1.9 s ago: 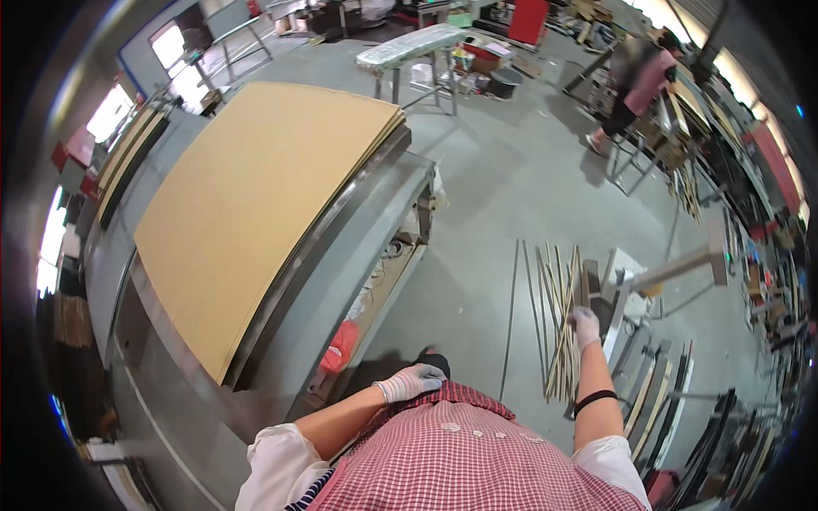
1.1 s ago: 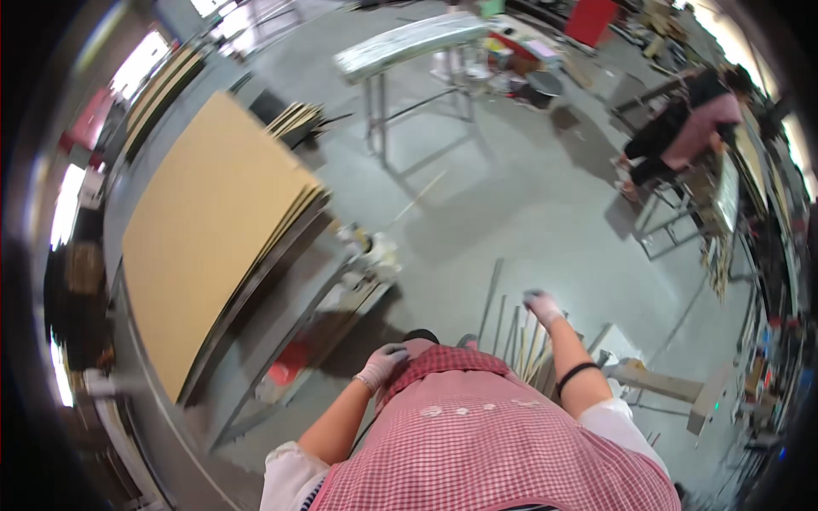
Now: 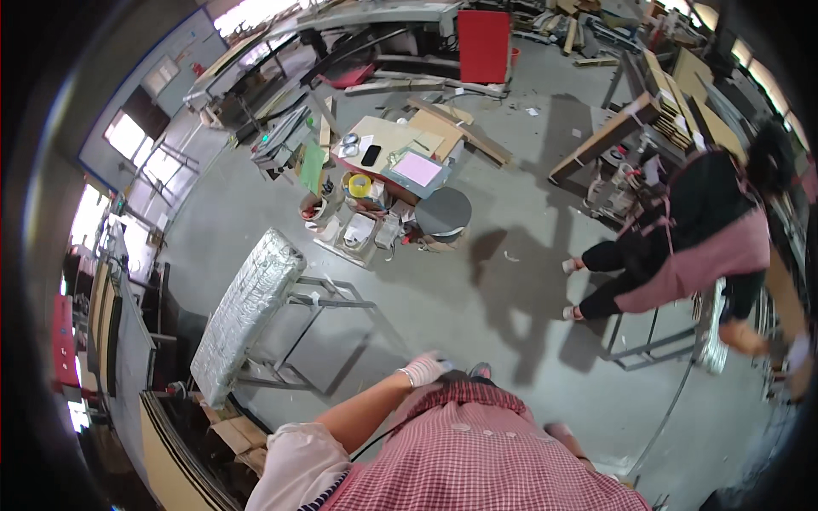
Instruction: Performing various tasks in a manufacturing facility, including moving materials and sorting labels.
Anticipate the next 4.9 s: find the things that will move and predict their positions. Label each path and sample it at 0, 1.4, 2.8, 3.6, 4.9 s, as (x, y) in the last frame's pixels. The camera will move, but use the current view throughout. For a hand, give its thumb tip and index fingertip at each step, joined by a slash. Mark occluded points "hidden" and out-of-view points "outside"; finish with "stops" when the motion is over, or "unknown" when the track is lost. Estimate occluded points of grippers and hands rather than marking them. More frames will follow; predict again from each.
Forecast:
tan rectangular board: (435, 132) (435, 132) (432, 142) (420, 135) (419, 125)
bundle of long brown strips: (463, 130) (463, 130) (445, 119) (444, 110) (447, 103)
left hand: (451, 363)/(447, 359) (493, 149)/(487, 154) (467, 111)/(463, 112) (475, 117)/(471, 117) (469, 137)/(467, 139)
right hand: (547, 433)/(550, 434) (492, 138)/(493, 141) (470, 140)/(472, 144) (459, 129)/(457, 125) (448, 118)/(449, 117)

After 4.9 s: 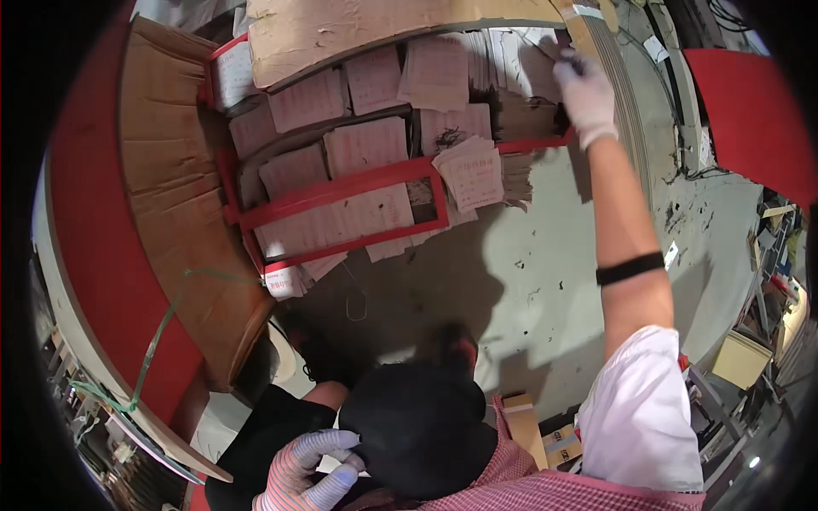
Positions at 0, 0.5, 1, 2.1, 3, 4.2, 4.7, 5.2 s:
stack of white labels with red print: (524, 61) (524, 61) (535, 56) (257, 385) (285, 371) (339, 432) (350, 498) outside
left hand: (349, 470)/(352, 438) (375, 479)/(379, 443) (384, 476)/(386, 444) (251, 407)/(259, 346) (304, 396)/(297, 345) (350, 460)/(345, 415) outside/(369, 474) outside/(344, 488)
right hand: (549, 62)/(561, 60) (537, 110)/(546, 87) (537, 85)/(545, 59) (357, 460)/(294, 447) (343, 379)/(320, 350) (473, 14)/(465, 22) (344, 112)/(348, 103) (279, 132)/(283, 120)

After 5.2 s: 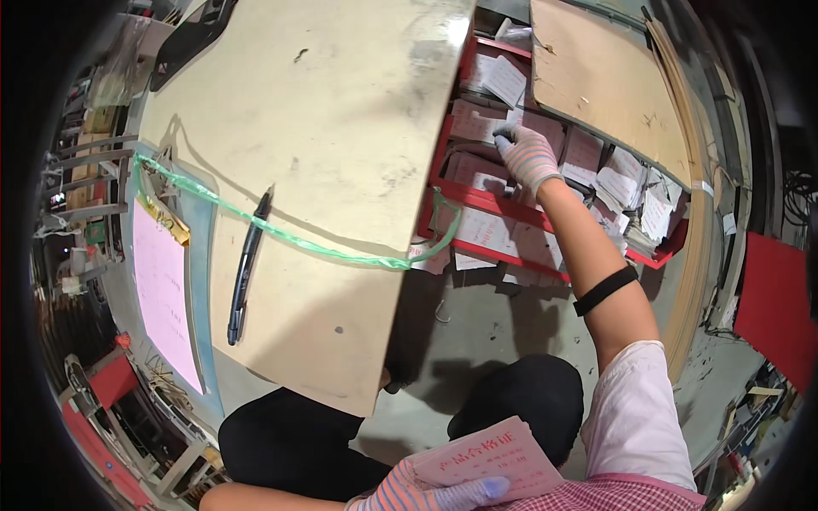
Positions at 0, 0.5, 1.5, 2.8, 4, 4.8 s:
tan rectangular board: (603, 80) (603, 80) (603, 80) (600, 71) (569, 179) (569, 179)
bundle of long brown strips: (702, 185) (702, 185) (702, 185) (692, 166) (651, 221) (651, 221)
stack of white labels with red print: (491, 465) (461, 465) (459, 446) (525, 411) (526, 417) outside
small stack of white labels: (505, 80) (494, 81) (475, 83) (564, 476) (495, 468) outside
left hand: (501, 486)/(507, 443) (470, 481)/(480, 441) (478, 465)/(480, 428) (517, 473)/(525, 442) (509, 467)/(532, 443) outside
right hand: (498, 139)/(500, 133) (499, 88)/(507, 83) (484, 84)/(487, 75) (669, 161)/(656, 162) (578, 396)/(553, 375) outside

